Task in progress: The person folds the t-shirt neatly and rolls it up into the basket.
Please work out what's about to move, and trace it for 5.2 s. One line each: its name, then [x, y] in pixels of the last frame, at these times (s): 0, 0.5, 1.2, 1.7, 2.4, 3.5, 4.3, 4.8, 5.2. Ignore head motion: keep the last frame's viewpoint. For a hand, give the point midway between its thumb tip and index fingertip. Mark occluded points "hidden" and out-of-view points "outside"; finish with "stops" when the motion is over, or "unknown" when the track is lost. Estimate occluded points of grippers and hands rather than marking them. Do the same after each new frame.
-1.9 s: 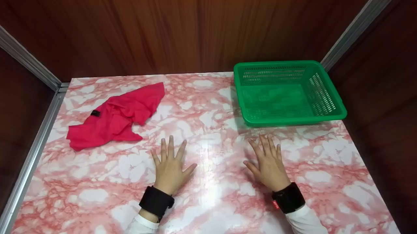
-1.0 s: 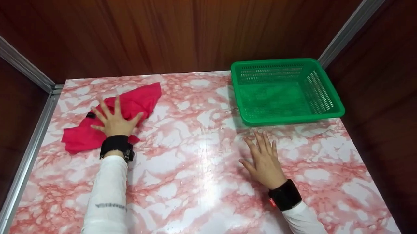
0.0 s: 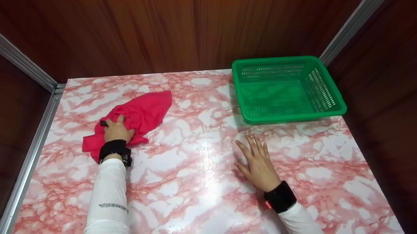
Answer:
red t-shirt: [130, 119] [146, 121] [186, 138] [196, 159] [199, 159] [199, 154] [191, 139] [194, 135] [183, 146]
left hand: [132, 122] [145, 123] [189, 142] [167, 147] [176, 154] [164, 148] [189, 160] [150, 144] [124, 131]
right hand: [239, 150] [237, 151] [238, 149] [241, 152] [221, 147] [198, 129] [196, 102] [224, 93] [239, 93]

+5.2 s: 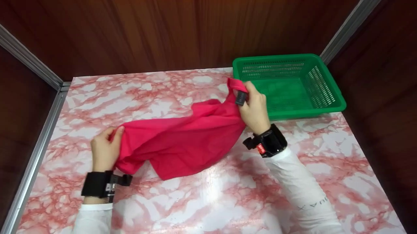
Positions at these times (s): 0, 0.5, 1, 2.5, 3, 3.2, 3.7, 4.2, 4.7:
red t-shirt: [184, 140] [181, 140] [196, 156] [190, 156] [192, 159] [191, 159] [190, 163] stops
left hand: [127, 126] [123, 118] [140, 144] [128, 152] [132, 158] [130, 158] [126, 160] [121, 160] [116, 155]
right hand: [239, 88] [252, 107] [250, 142] [217, 119] [222, 128] [223, 127] [230, 130] [231, 128] [236, 127]

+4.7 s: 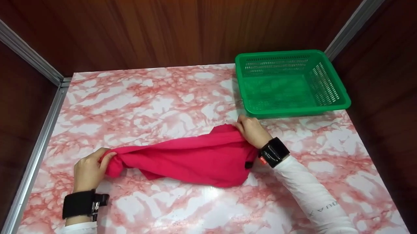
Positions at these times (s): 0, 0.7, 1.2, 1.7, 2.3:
red t-shirt: [190, 160] [193, 164] [191, 156] [192, 145] hidden
left hand: [117, 152] [115, 156] [104, 146] [112, 129] unknown
right hand: [239, 124] [238, 124] [247, 112] [247, 91] unknown

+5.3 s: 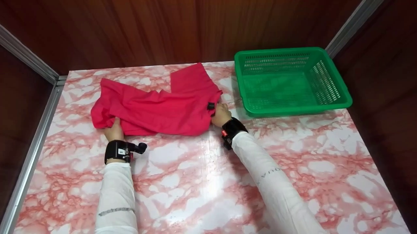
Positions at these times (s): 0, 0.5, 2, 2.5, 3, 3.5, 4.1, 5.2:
red t-shirt: [163, 109] [164, 110] [161, 114] [162, 132] [165, 145] [172, 148] [173, 147] [177, 137]
left hand: [116, 117] [115, 114] [86, 123] [89, 148] [100, 161] [107, 142] [156, 119] [171, 114]
right hand: [215, 111] [218, 110] [235, 98] [234, 149] [232, 191] [219, 138] [217, 112] [217, 108]

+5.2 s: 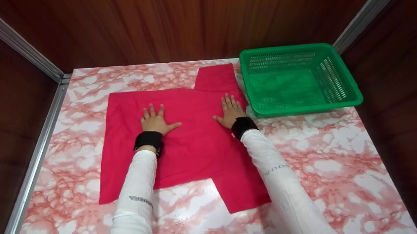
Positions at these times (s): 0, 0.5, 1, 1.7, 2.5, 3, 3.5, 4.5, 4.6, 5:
red t-shirt: [181, 135] [183, 138] [183, 135] [183, 130] [183, 131] [183, 131] [183, 131] [182, 134] [182, 133] [181, 125]
left hand: [175, 113] [174, 114] [165, 127] [166, 124] [138, 174] [118, 185] [115, 185] [103, 173] [103, 169] [104, 148]
right hand: [221, 106] [232, 113] [228, 117] [229, 115] [258, 162] [265, 199] [267, 190] [276, 165] [273, 153] [260, 112]

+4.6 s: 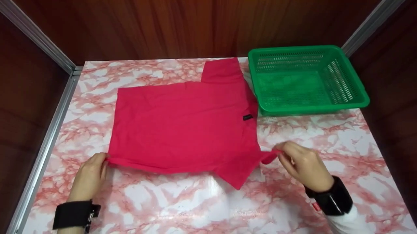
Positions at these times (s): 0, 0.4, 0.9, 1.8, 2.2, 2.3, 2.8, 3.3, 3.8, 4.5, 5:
red t-shirt: [189, 127] [188, 119] [188, 118] [188, 118] [189, 118] [190, 118] [190, 124] [189, 126] [189, 125] [190, 130] [191, 138]
left hand: [112, 158] [114, 138] [119, 132] [114, 153] [112, 153] [112, 153] [109, 159] [111, 144] [161, 113] [164, 120] [164, 129]
right hand: [279, 149] [267, 109] [258, 89] [259, 141] [265, 133] [266, 133] [271, 149] [265, 130] [231, 111] [235, 119] [238, 128]

